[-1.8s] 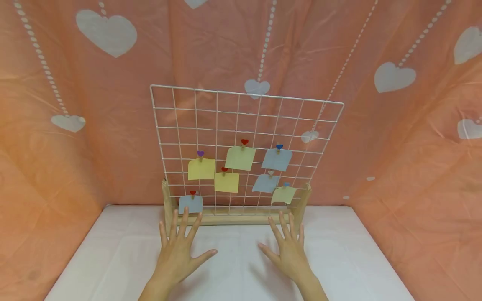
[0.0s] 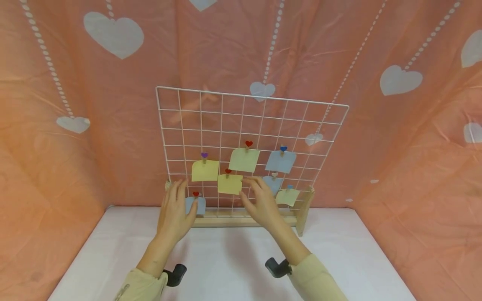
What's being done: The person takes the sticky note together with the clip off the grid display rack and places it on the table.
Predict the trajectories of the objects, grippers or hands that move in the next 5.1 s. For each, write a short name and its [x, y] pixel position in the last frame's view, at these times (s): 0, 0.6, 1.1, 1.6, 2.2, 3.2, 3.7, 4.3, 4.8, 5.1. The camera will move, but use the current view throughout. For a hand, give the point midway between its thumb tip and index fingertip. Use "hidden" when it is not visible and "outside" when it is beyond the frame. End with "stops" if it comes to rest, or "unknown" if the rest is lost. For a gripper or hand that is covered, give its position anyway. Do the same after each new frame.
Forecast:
yellow sticky note: [205, 171] [205, 171] [205, 171] [205, 171] [202, 173] [195, 212] [197, 225] [196, 230] [192, 239] [190, 243]
purple heart clip: [205, 157] [205, 157] [205, 157] [204, 157] [205, 159] [221, 181] [235, 193] [252, 205] [270, 218] [280, 228]
left hand: [188, 191] [189, 182] [189, 179] [191, 176] [191, 178] [180, 215] [181, 228] [181, 234] [176, 243] [174, 248]
right hand: [238, 187] [217, 162] [207, 156] [201, 154] [203, 155] [220, 178] [233, 192] [252, 204] [269, 217] [279, 225]

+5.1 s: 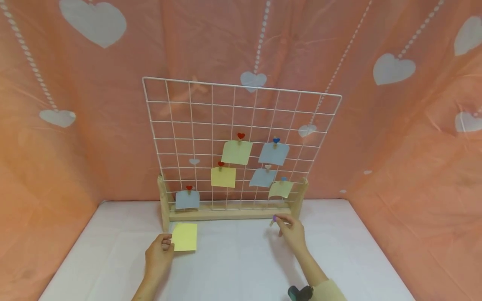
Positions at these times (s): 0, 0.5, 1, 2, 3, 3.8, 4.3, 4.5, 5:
yellow sticky note: [185, 237] [182, 243] [180, 248] stops
purple heart clip: [274, 220] [284, 232] [288, 240] stops
left hand: [168, 242] [166, 248] [164, 252] [161, 253] [166, 224] [171, 211] [175, 209] stops
right hand: [273, 217] [282, 229] [288, 238] [290, 241] [247, 215] [215, 200] [199, 194] [196, 193] [189, 190]

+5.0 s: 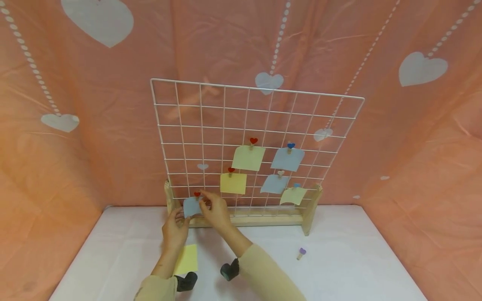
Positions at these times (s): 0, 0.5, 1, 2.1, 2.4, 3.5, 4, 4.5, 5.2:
light blue sticky note: [192, 207] [192, 208] [192, 209] [197, 216] [199, 221] [209, 235] [213, 242] [217, 245] [220, 251]
red heart clip: [197, 196] [197, 195] [197, 196] [214, 198] [224, 202] [258, 220] [273, 227] [284, 235] [291, 243]
left hand: [182, 213] [184, 214] [184, 215] [184, 225] [186, 229] [195, 241] [198, 247] [202, 250] [204, 254]
right hand: [197, 196] [195, 195] [194, 196] [213, 198] [223, 202] [258, 219] [273, 227] [284, 234] [292, 241]

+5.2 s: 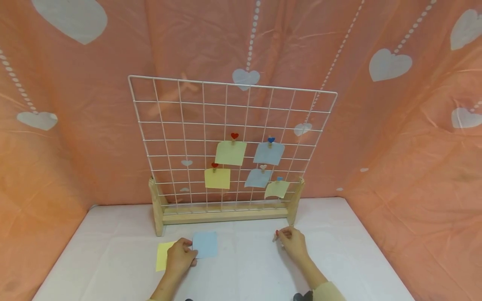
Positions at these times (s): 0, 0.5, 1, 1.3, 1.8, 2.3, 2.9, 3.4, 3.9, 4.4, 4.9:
left hand: [191, 249] [190, 249] [189, 232] [189, 224] [190, 212] [196, 199] [200, 193] [203, 193] [204, 192] [206, 189] [206, 187]
right hand: [277, 234] [276, 234] [275, 226] [266, 214] [253, 197] [233, 180] [217, 171] [212, 170] stops

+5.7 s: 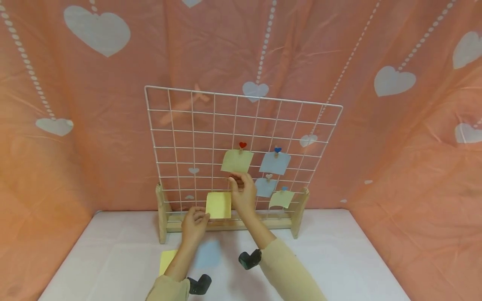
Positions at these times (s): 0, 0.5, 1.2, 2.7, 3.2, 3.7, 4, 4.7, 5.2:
yellow sticky note: [218, 205] [216, 216] [217, 226] [230, 246] [234, 247] [236, 247] stops
red heart clip: [231, 178] [242, 186] [261, 206] [294, 239] [298, 243] stops
left hand: [204, 212] [203, 223] [203, 232] [218, 251] [222, 253] [224, 255] [225, 254] [223, 254] [214, 247]
right hand: [226, 176] [238, 185] [258, 204] [293, 237] [299, 240] [300, 242] [300, 244] [303, 241] [297, 229]

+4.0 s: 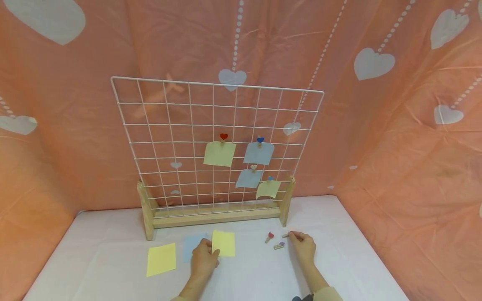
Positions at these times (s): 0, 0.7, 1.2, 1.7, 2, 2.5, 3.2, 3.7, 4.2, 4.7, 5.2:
left hand: [213, 249] [211, 248] [201, 243] [197, 236] [195, 230] [192, 221] [193, 212] [195, 197] [198, 186] [200, 179] [200, 173]
right hand: [289, 233] [291, 230] [284, 219] [274, 207] [269, 201] [261, 191] [252, 179] [245, 170] [240, 161] [234, 152] [228, 142]

